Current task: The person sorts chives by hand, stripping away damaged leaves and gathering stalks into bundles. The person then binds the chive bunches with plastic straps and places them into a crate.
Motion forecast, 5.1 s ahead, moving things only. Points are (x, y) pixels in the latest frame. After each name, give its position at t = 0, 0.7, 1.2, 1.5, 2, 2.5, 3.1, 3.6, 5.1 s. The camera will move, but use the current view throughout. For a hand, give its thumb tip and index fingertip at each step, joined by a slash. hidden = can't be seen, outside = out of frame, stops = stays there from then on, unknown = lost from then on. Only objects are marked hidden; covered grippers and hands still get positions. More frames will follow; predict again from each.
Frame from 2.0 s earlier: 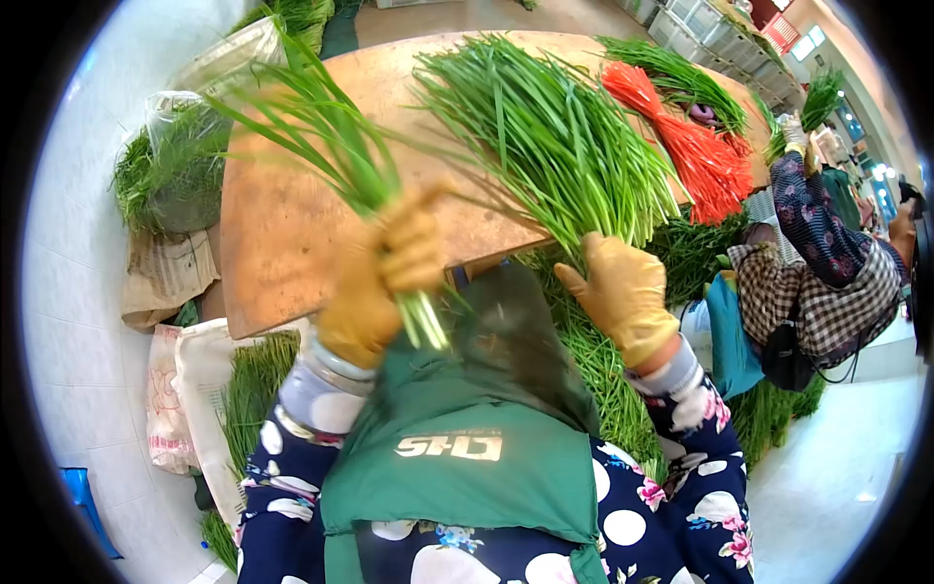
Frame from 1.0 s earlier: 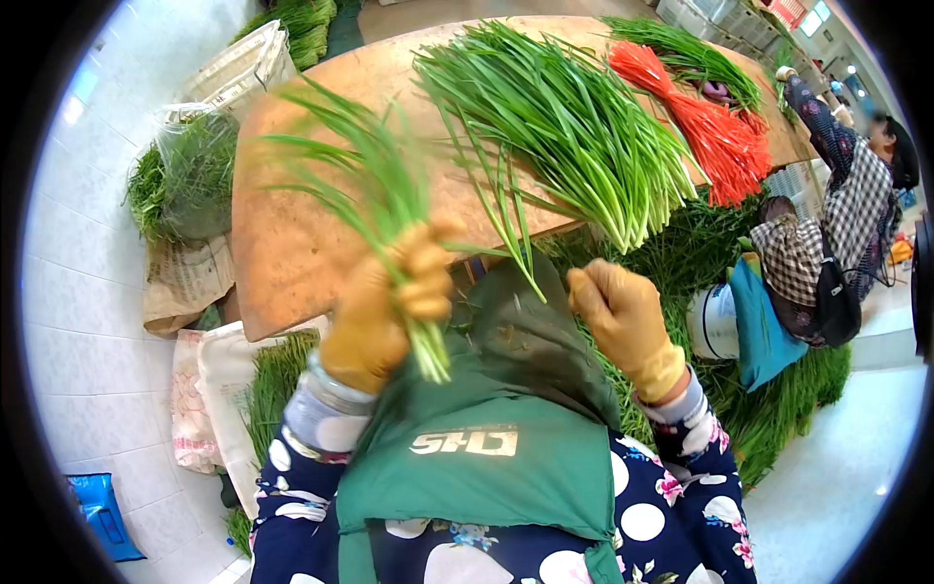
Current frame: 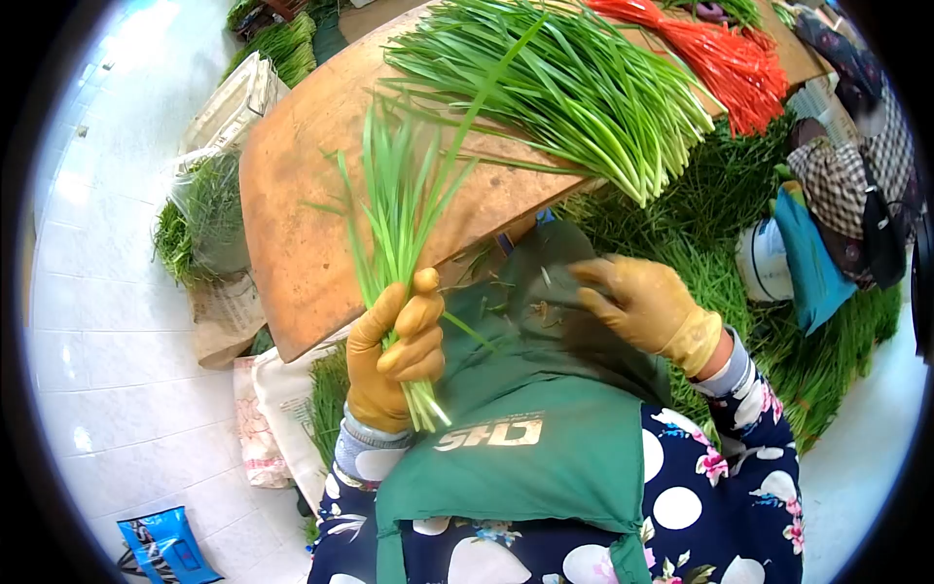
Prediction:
bunch of green chives: (397, 260) (364, 232) (397, 294) (240, 364) (275, 391) (272, 435) (288, 439) (293, 449) (98, 349)
left hand: (390, 285)/(433, 274) (361, 246)/(419, 229) (388, 294)/(455, 288) (226, 374)/(283, 343) (271, 388)/(299, 351) (277, 437)/(287, 414) (298, 441)/(307, 420) (300, 450)/(309, 428) (91, 345)/(86, 297)
right hand: (587, 297)/(581, 273) (557, 274)/(542, 296) (421, 305)/(403, 273) (606, 274)/(580, 265) (496, 346)/(474, 329) (596, 270)/(611, 268) (596, 352)/(600, 354) (584, 349)/(591, 348) (718, 301)/(722, 264)

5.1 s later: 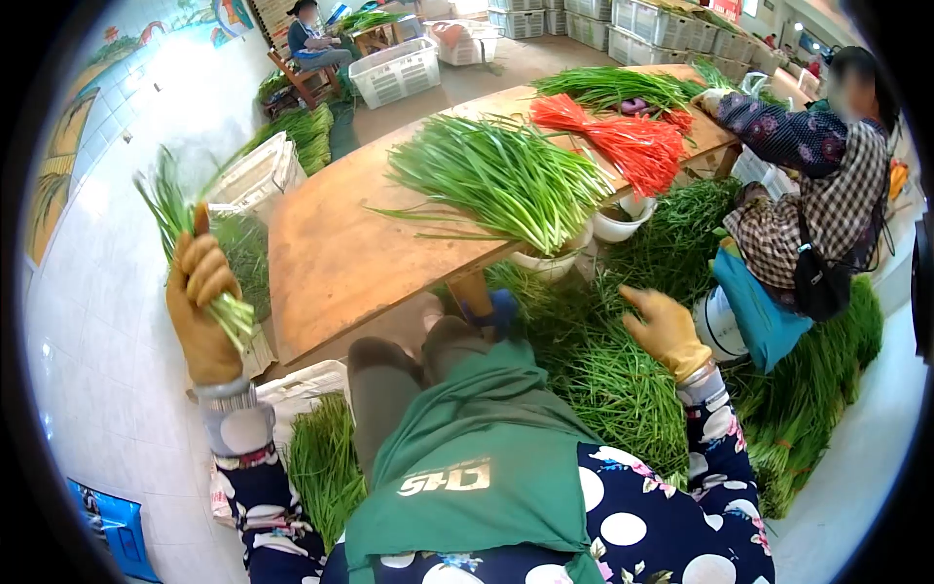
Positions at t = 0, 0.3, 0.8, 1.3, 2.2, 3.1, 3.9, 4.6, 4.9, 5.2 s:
bunch of green chives: (190, 241) (356, 264) (362, 272) (373, 288) (380, 278) (378, 283) (376, 284) (400, 273) stops
left hand: (183, 239)/(204, 207) (366, 267)/(385, 259) (375, 281)/(398, 276) (396, 303)/(420, 292) (406, 293)/(421, 291) (409, 294)/(421, 293) (399, 294)/(417, 294) (432, 293)/(448, 290) (437, 290)/(446, 293) (441, 289)/(451, 291)
right hand: (625, 318)/(624, 290) (522, 241)/(535, 228) (531, 221)/(542, 211) (452, 300)/(456, 327) (594, 346)/(610, 355) (446, 360)/(455, 353) (543, 336)/(545, 319) (459, 334)/(466, 363) (468, 321)/(484, 330) (465, 314)/(475, 320)

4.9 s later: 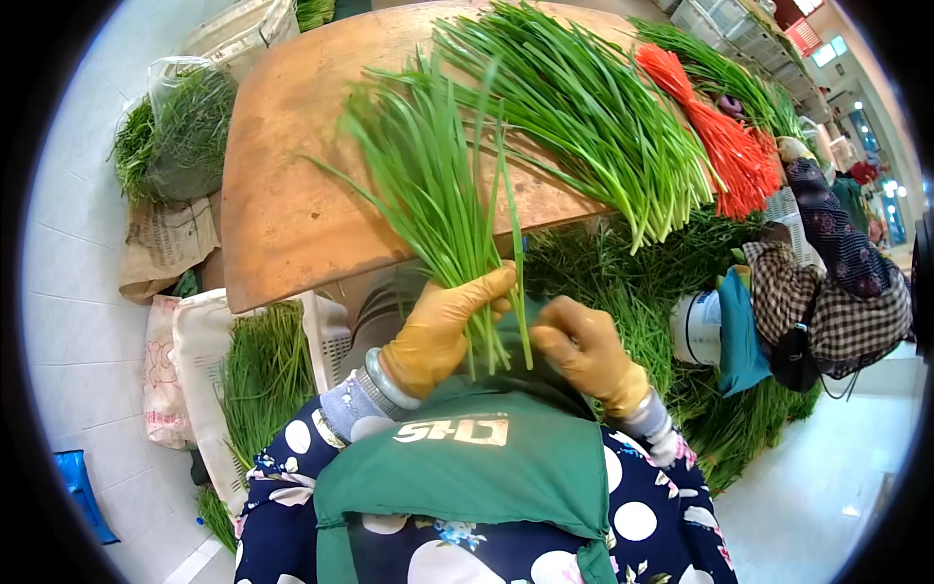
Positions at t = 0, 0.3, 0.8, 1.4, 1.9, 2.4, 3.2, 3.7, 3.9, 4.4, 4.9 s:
bunch of green chives: (445, 226) (441, 215) (432, 208) (434, 199) (437, 193) (413, 193) (454, 212) (443, 198) (452, 198) (433, 191) (480, 195)
left hand: (502, 270)/(508, 271) (509, 270)/(515, 270) (495, 255)/(507, 260) (494, 255)/(517, 249) (476, 234)/(502, 219) (469, 231)/(494, 232) (512, 262)/(522, 262) (509, 262)/(516, 259) (502, 256)/(514, 252) (502, 243)/(519, 239) (539, 255)/(551, 253)
right hand: (537, 326)/(547, 336) (526, 308)/(533, 315) (639, 390)/(653, 389) (583, 300)/(599, 304) (577, 338)/(591, 334) (641, 233)/(653, 234) (647, 368)/(652, 369) (574, 319)/(570, 328) (629, 378)/(639, 375) (613, 236)/(634, 242) (571, 296)/(584, 296)

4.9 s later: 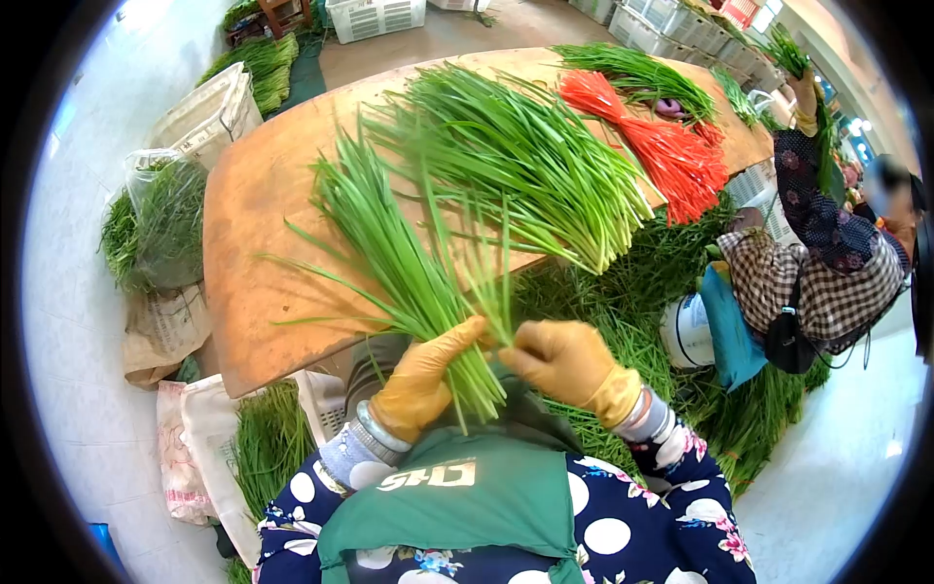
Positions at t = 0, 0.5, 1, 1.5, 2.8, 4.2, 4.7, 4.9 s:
bunch of green chives: (409, 277) (388, 288) (327, 276) (382, 287) (411, 270) (414, 275) (385, 266) (379, 254)
left hand: (470, 322)/(486, 317) (450, 320)/(468, 312) (358, 295)/(395, 265) (436, 317)/(453, 306) (491, 319)/(496, 317) (462, 315)/(491, 307) (431, 291)/(463, 277) (425, 279)/(451, 266)
right hand: (508, 354)/(523, 351) (596, 394)/(608, 393) (574, 263)/(589, 260) (559, 274)/(546, 285) (553, 349)/(550, 363) (501, 405)/(511, 398) (607, 242)/(624, 230) (610, 240)/(625, 233)

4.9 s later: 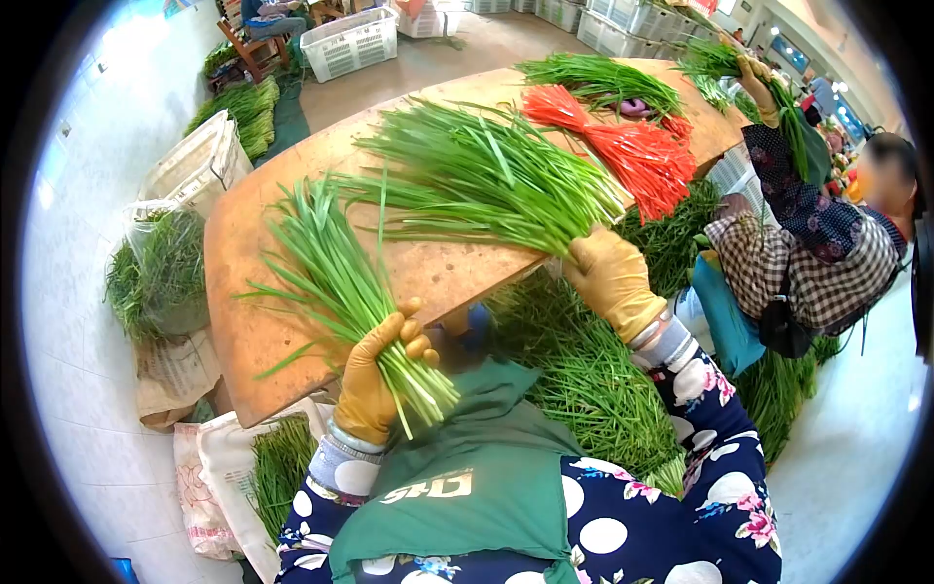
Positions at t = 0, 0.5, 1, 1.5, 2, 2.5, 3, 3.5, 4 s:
bunch of green chives: (350, 299) (387, 310) (362, 317) (371, 321) (376, 323) (366, 329) (241, 314) (418, 282) (342, 338)
left hand: (393, 317)/(417, 303) (439, 345)/(461, 330) (409, 342)/(422, 331) (418, 352)/(438, 334) (424, 360)/(444, 337) (366, 390)/(417, 346) (238, 308)/(274, 255) (464, 305)/(469, 304) (404, 370)/(411, 346)
right hand: (574, 256)/(588, 247) (491, 378)/(508, 377) (533, 391)/(543, 391) (498, 404)/(501, 413) (531, 411)/(535, 412) (548, 319)/(551, 300) (543, 255)/(541, 270) (501, 355)/(519, 345) (582, 216)/(562, 220)

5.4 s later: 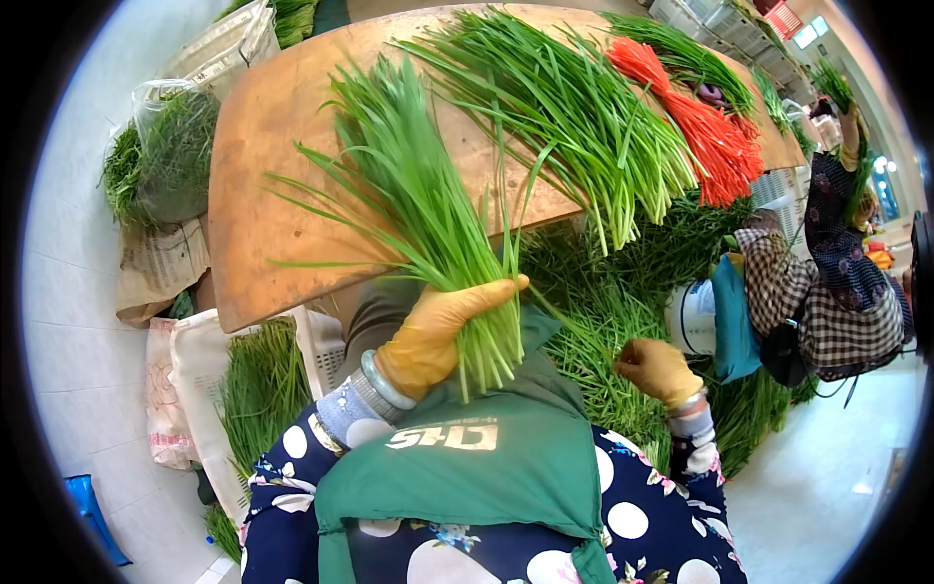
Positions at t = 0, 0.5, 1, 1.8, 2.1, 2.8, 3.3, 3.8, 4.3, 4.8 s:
bunch of green chives: (438, 226) (442, 224) (441, 215) (463, 202) (455, 212) (437, 236) (381, 209) (388, 189) (434, 209) (426, 218)
left hand: (506, 289)/(518, 279) (511, 286)/(509, 274) (487, 289)/(513, 256) (508, 276)/(509, 271) (498, 286)/(501, 286) (449, 282)/(493, 246) (428, 260)/(447, 237) (432, 232)/(446, 211) (473, 269)/(488, 276) (469, 262)/(490, 268)
right hand: (602, 372)/(604, 371) (524, 327)/(527, 334) (655, 384)/(662, 380) (536, 321)/(545, 318) (527, 310)/(517, 324) (614, 248)/(635, 244) (625, 239)/(609, 250) (769, 167)/(753, 164) (527, 339)/(531, 332) (606, 324)/(606, 307)

